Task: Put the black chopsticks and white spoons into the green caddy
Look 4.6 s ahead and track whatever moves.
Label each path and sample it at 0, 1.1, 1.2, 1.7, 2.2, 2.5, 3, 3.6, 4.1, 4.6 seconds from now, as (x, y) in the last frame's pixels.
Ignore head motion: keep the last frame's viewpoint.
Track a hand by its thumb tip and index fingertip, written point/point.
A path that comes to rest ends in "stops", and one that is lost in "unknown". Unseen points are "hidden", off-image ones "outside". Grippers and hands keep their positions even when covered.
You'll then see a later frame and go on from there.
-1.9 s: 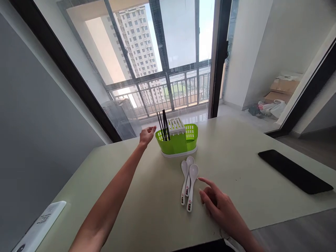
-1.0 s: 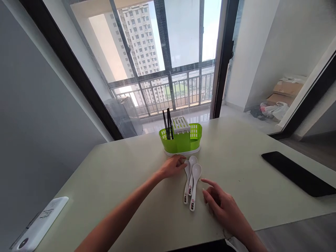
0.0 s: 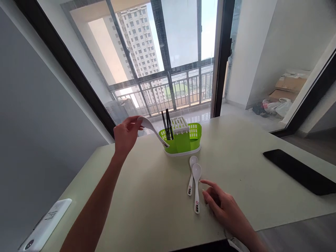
white spoon: (154, 130) (168, 136) stops
white spoon: (197, 185) (197, 185) (197, 185) (197, 185) (197, 185) (197, 186) (190, 163) (151, 119) (159, 132) (162, 135)
left hand: (143, 120)/(143, 119) (168, 138)/(171, 133) (168, 139)/(172, 134) (182, 156)/(184, 150) (197, 167)/(193, 169) (198, 166)/(195, 169) (188, 144)/(186, 146) (139, 115)/(138, 116) (153, 130)/(152, 130) (159, 135)/(158, 135)
right hand: (204, 192)/(200, 183) (204, 191)/(199, 184) (203, 192)/(199, 184) (203, 192)/(198, 185) (203, 193)/(198, 188) (202, 193)/(198, 190) stops

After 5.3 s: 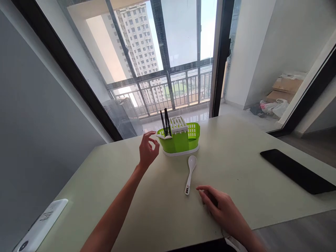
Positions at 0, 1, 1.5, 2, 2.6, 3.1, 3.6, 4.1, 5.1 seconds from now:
white spoon: (190, 174) (191, 178) (194, 178) (152, 127) (150, 125) (155, 133) (157, 134) (186, 122) (186, 122)
left hand: (157, 141)/(156, 135) (200, 166)/(194, 160) (205, 162)/(200, 163) (139, 113)/(142, 114) (142, 121)/(143, 119) (152, 131)/(154, 130) (155, 132)/(158, 130) (152, 137)/(155, 132) (143, 169)/(146, 167)
right hand: (201, 193)/(196, 191) (200, 193)/(196, 193) (200, 193)/(195, 193) (201, 194)/(196, 192) (201, 193)/(196, 192) (201, 194)/(196, 192) (201, 193)/(196, 192) (200, 195)/(197, 194) (186, 150)/(195, 138)

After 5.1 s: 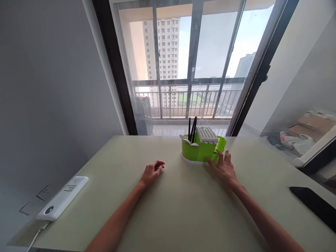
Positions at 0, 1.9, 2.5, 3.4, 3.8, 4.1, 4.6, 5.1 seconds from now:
green utensil caddy: (202, 148) (226, 141) stops
left hand: (163, 166)/(165, 165) (166, 170)/(168, 170) (169, 172)/(171, 172) stops
right hand: (208, 159)/(217, 150) (226, 165)/(231, 162) (223, 165)/(227, 162) stops

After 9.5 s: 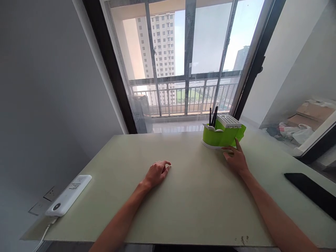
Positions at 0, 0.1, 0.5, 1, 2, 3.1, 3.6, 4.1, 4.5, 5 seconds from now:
green utensil caddy: (223, 134) (223, 134) (222, 135) (220, 136) (220, 140) (193, 150) (189, 154) stops
left hand: (169, 167)/(171, 166) (169, 167)/(171, 166) (169, 167)/(171, 166) (169, 167)/(171, 166) (169, 168)/(172, 166) (168, 167)/(172, 166) (170, 172)/(170, 169) (169, 169)/(170, 169) (167, 165)/(167, 164) (165, 126)/(166, 127)
right hand: (225, 153)/(222, 150) (225, 153)/(222, 150) (224, 152)/(223, 150) (223, 154)/(222, 150) (219, 155)/(219, 153) (212, 160)/(207, 165) (214, 159)/(206, 164) (205, 166)/(208, 175) (199, 175)/(196, 176) (196, 174)/(196, 176)

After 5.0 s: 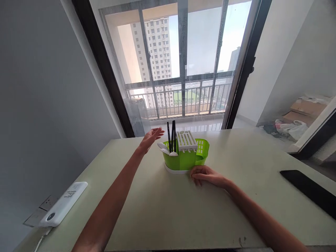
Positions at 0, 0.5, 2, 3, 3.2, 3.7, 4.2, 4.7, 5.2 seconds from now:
bunch of black chopsticks: (172, 137) (176, 135) (121, 176) (119, 190) (119, 191) (124, 191) stops
left hand: (161, 129)/(162, 130) (179, 129)/(179, 131) (125, 154)/(130, 154) (131, 162)/(129, 158) (132, 163)/(130, 158) (122, 156)/(124, 154) (154, 148)/(153, 139) (176, 156)/(175, 150) (178, 154)/(176, 151)

